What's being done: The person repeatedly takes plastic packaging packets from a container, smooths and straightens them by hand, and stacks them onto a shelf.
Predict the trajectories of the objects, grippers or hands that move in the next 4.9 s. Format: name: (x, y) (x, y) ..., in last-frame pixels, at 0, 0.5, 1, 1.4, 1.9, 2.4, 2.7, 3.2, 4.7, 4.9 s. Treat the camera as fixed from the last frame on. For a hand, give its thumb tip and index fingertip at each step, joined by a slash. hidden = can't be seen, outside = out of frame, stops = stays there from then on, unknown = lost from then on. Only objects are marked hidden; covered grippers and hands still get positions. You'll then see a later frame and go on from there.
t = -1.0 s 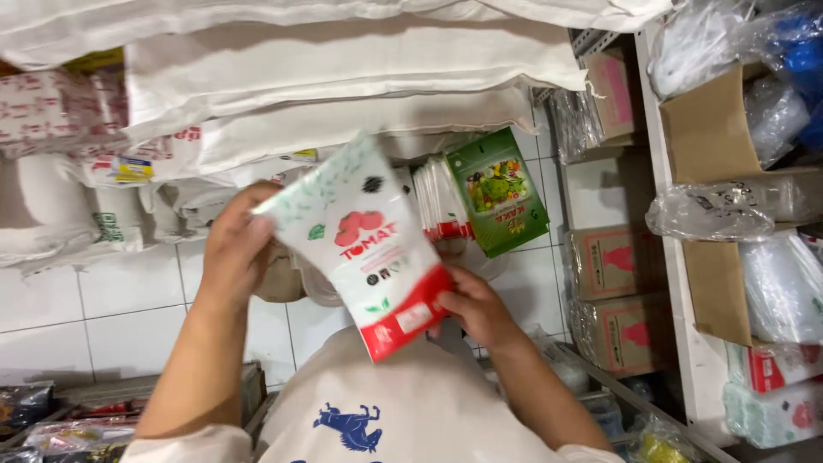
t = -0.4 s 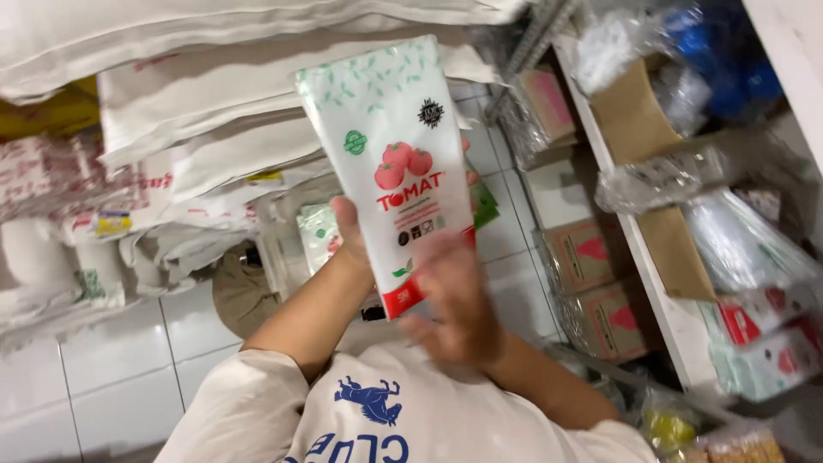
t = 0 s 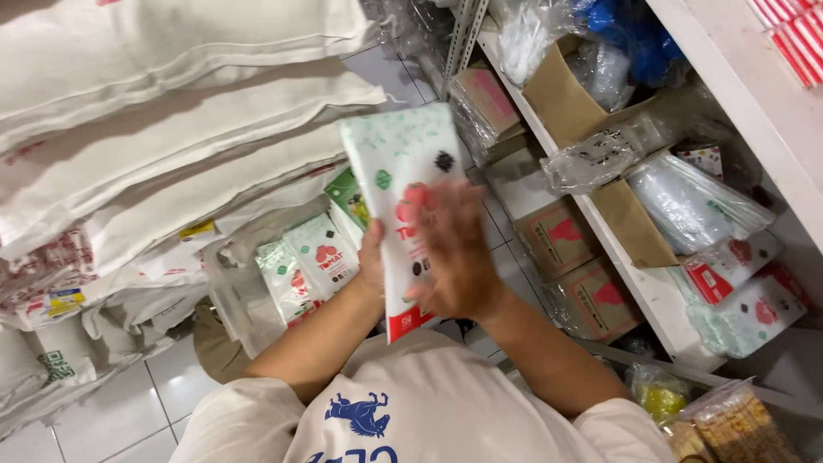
white and red TOMAT plastic packet: (414, 219) (601, 216) (786, 150) outside (802, 90) outside outside outside hidden hidden
left hand: (367, 221)/(428, 191) (556, 207)/(594, 196) outside outside outside outside outside outside (343, 198)/(345, 198) (311, 217)/(309, 216)
right hand: (404, 288)/(410, 208) (581, 188)/(592, 128) outside/(733, 128) outside (797, 102)/(812, 64) (820, 67)/(777, 71) outside outside (482, 242)/(471, 242) (425, 270)/(419, 266)

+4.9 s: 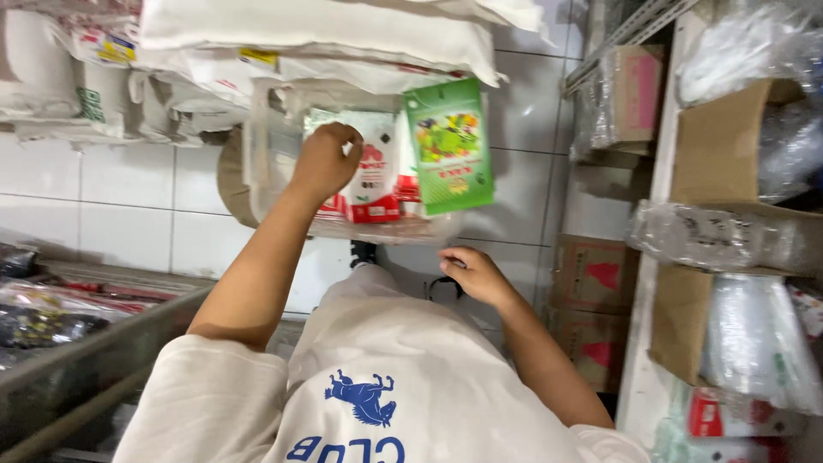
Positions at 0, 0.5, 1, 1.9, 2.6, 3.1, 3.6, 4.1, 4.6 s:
white and red TOMAT plastic packet: (369, 167) (361, 166) (341, 161) (445, 149) (658, 266) outside outside outside outside
left hand: (357, 145)/(358, 142) (344, 130)/(345, 105) (309, 121)/(309, 110) (349, 102)/(484, 104) (654, 228)/(714, 257) outside outside outside outside
right hand: (443, 265)/(440, 255) (357, 205)/(371, 192) (351, 183)/(357, 184) (358, 273)/(396, 197) (639, 312)/(731, 238) outside outside outside outside

